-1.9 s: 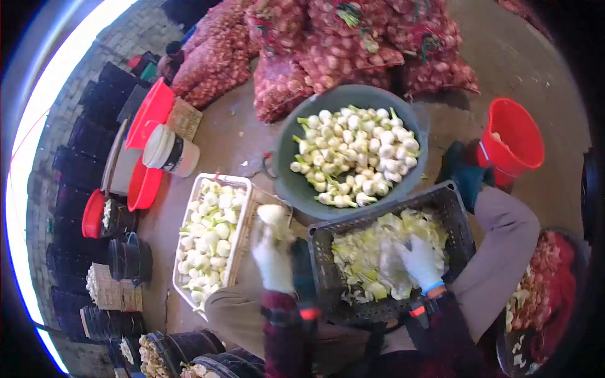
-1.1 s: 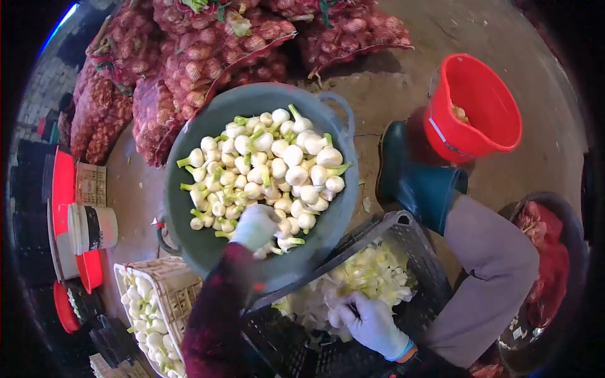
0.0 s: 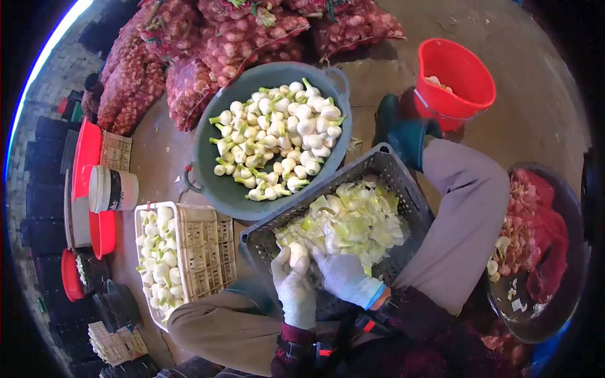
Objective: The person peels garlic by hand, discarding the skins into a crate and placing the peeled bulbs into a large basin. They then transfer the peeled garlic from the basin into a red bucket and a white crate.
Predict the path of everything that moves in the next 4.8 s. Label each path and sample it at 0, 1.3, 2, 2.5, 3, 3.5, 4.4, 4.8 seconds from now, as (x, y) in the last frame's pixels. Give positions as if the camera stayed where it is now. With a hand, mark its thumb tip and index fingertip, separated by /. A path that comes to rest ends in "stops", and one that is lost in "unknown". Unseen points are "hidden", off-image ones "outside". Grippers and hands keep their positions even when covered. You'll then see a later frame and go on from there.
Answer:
white garlic bulb: (298, 255) (308, 253) (296, 255) (308, 241) (295, 241) (289, 249) (300, 242) (296, 251)
small dark peeling knife: hidden (325, 246) (324, 248) (332, 237) (322, 245) (312, 255) hidden hidden
left hand: (301, 258)/(289, 247) (307, 251)/(304, 242) (280, 262)/(280, 241) (296, 247)/(294, 234) (284, 250)/(301, 241) (292, 258)/(292, 247) (302, 252)/(306, 243) (291, 261)/(300, 253)
right hand: (318, 265)/(312, 242) (317, 248)/(323, 245) (327, 247)/(334, 242) (320, 238)/(326, 238) (340, 214)/(347, 212) (299, 260)/(305, 248) (314, 256)/(321, 247) (328, 219)/(333, 216)

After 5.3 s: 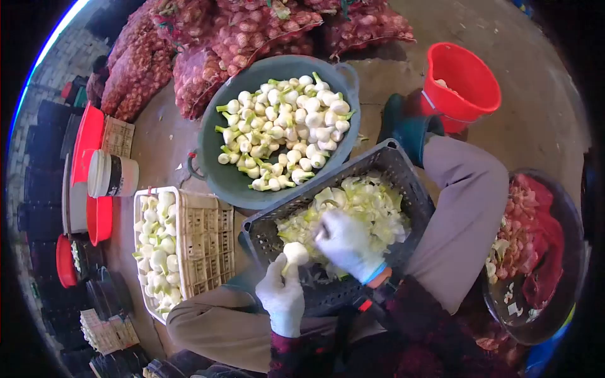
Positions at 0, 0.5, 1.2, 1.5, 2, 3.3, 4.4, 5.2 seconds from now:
white garlic bulb: hidden hidden hidden hidden hidden (303, 251) (310, 248) (314, 227)
left hand: (291, 265)/(284, 257) (161, 232)/(160, 227) (285, 102)/(285, 88) (279, 147)/(273, 147) (274, 117)/(276, 110) (290, 249)/(304, 243) (300, 253)/(305, 243) (306, 234)/(306, 220)
right hand: (321, 231)/(325, 227) (338, 223)/(341, 220) (334, 205)/(336, 204) (333, 202)/(336, 202) (335, 197)/(336, 200) (321, 257)/(319, 244) (329, 232)/(330, 233) (326, 231)/(330, 228)

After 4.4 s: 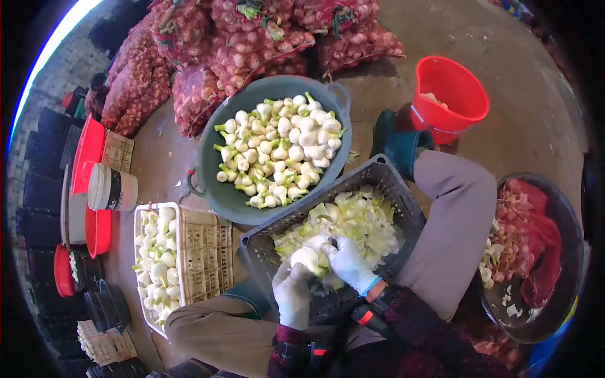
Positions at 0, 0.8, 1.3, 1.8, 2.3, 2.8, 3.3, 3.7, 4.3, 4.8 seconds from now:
white garlic bulb: (304, 260) (308, 239) (298, 245) hidden hidden hidden hidden hidden hidden hidden
white garlic bulb: hidden hidden hidden hidden hidden (316, 206) (291, 261) (294, 264) (299, 266) (312, 242)
small dark peeling knife: (334, 243) (333, 238) (362, 208) (350, 217) (338, 226) hidden hidden hidden (324, 258) hidden
left hand: (295, 264)/(300, 255) (300, 246)/(300, 234) (299, 252)/(298, 242) (176, 245)/(166, 239) (288, 160)/(280, 157) (312, 219)/(311, 197) (274, 259)/(289, 255) (277, 260)/(291, 255) (285, 256)/(298, 248) (308, 259)/(307, 247)
right hand: (323, 244)/(324, 245) (320, 243)/(323, 241) (341, 219)/(343, 220) (333, 234)/(338, 235) (330, 227)/(330, 225) (329, 217)/(329, 204) (312, 270)/(306, 248) (319, 265)/(320, 256) (315, 264)/(315, 256) (312, 252)/(316, 248)

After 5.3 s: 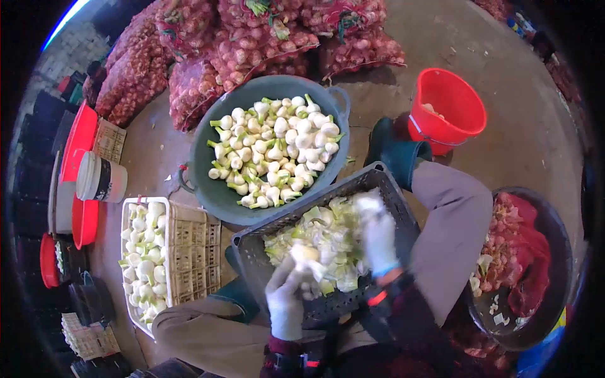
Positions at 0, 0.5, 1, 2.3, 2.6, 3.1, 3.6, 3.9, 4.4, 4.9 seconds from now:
white garlic bulb: (304, 255) (301, 251) (281, 264) hidden hidden hidden hidden hidden hidden hidden
white garlic bulb: hidden hidden hidden hidden hidden hidden (285, 262) (289, 267) (300, 269) (297, 263)
small dark peeling knife: hidden hidden hidden hidden hidden hidden hidden hidden (322, 266) (323, 250)
left hand: (302, 268)/(301, 255) (301, 266)/(293, 254) (283, 286)/(284, 263) (154, 247)/(153, 248) (173, 183)/(175, 178) (292, 138)/(295, 143) (265, 253)/(286, 254) (268, 256)/(289, 260) (288, 258)/(301, 260) (301, 263)/(298, 253)
right hand: (365, 209)/(359, 212) (313, 248)/(321, 249) (324, 258)/(328, 241) (335, 233)/(336, 228) (319, 230)/(321, 227) (331, 216)/(328, 208) (302, 271)/(296, 248) (310, 274)/(304, 255) (312, 272)/(316, 259) (312, 254)/(313, 251)

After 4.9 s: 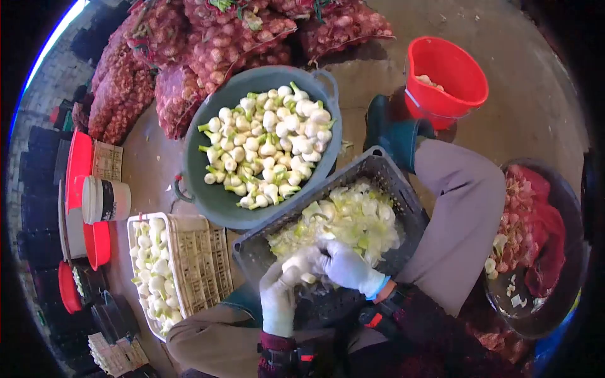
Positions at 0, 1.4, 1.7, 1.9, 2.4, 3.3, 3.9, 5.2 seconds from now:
white garlic bulb: (296, 267) (269, 261) hidden hidden hidden hidden hidden hidden
white garlic bulb: hidden hidden hidden hidden hidden (288, 275) (295, 275) (296, 262)
small dark peeling knife: (323, 250) hidden hidden hidden hidden hidden (314, 264) (318, 252)
left hand: (298, 270)/(297, 256) (269, 277)/(277, 260) (169, 273)/(165, 275) (153, 247)/(152, 244) (280, 121)/(283, 125) (278, 265)/(284, 263) (290, 263)/(295, 260) (296, 265)/(299, 255)
right hand: (312, 256)/(313, 252) (345, 228)/(347, 216) (334, 230)/(335, 223) (329, 228)/(330, 222) (328, 215)/(329, 211) (304, 273)/(298, 260) (309, 271)/(309, 259) (303, 256)/(310, 248)

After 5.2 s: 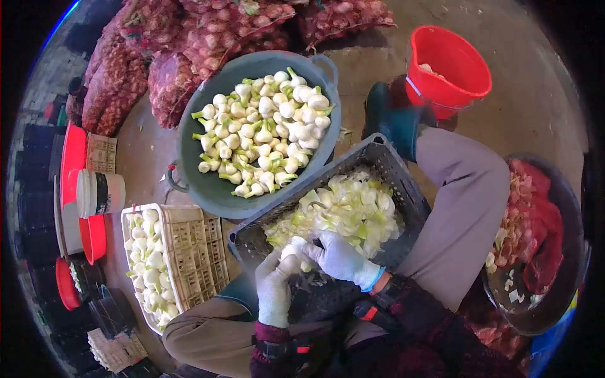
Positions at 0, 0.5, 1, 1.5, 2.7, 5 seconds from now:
white garlic bulb: (294, 253) (281, 257) (282, 257) (294, 251) hidden hidden
left hand: (293, 257)/(296, 246) (286, 265)/(276, 250) (276, 269)/(274, 242) (287, 257)/(285, 239) (138, 263)/(136, 263) (296, 264)/(296, 248)
right hand: (301, 247)/(308, 239) (304, 257)/(305, 250) (309, 250)/(314, 238) (306, 251)/(314, 245) (331, 223)/(329, 216) (317, 240)/(312, 239)

